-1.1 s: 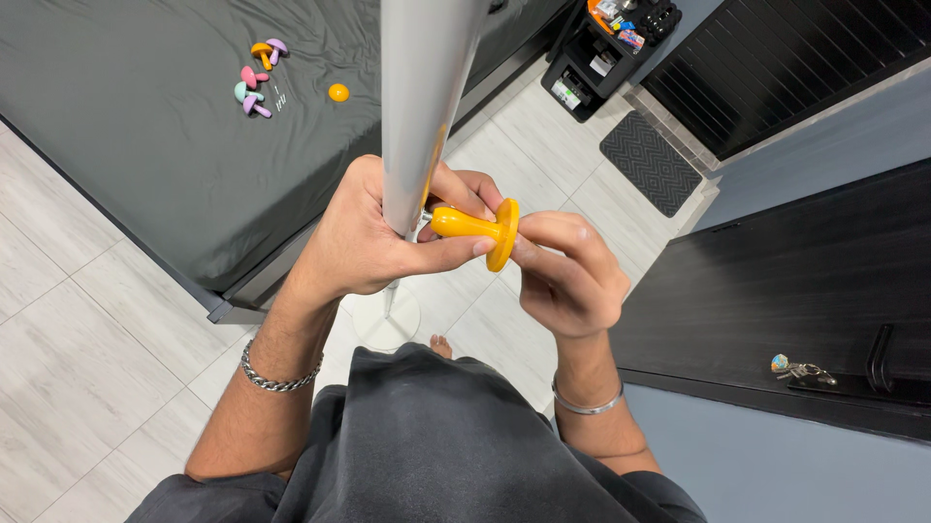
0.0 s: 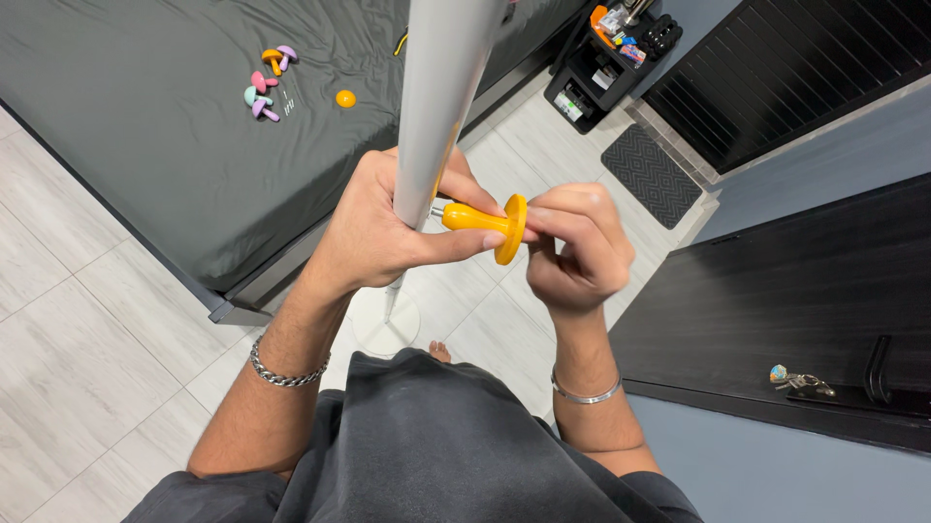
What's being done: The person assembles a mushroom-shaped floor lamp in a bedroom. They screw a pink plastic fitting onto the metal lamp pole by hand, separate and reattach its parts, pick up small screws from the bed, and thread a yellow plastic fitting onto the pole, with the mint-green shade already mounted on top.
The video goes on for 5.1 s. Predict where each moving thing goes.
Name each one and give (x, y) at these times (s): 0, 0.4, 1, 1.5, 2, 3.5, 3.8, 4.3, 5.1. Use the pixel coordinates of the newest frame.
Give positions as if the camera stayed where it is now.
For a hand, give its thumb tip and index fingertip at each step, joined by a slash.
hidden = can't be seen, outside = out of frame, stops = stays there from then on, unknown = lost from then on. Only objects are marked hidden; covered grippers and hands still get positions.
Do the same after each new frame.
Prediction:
yellow mushroom-shaped plastic fitting: (490, 225) (493, 218) (493, 223) (497, 216) (496, 212) (491, 212) (485, 212) stops
left hand: (491, 244)/(493, 211) (495, 239)/(496, 207) (496, 240)/(495, 215) (500, 233)/(498, 208) (496, 229)/(490, 208) (496, 227)/(491, 208) (487, 227)/(486, 206) stops
right hand: (521, 206)/(531, 210) (515, 238)/(521, 233) (510, 225)/(527, 222) (534, 203)/(542, 194) (526, 221)/(539, 205) (519, 215)/(543, 203) (518, 216)/(514, 232) (506, 236)/(518, 226) (512, 210)/(534, 208)

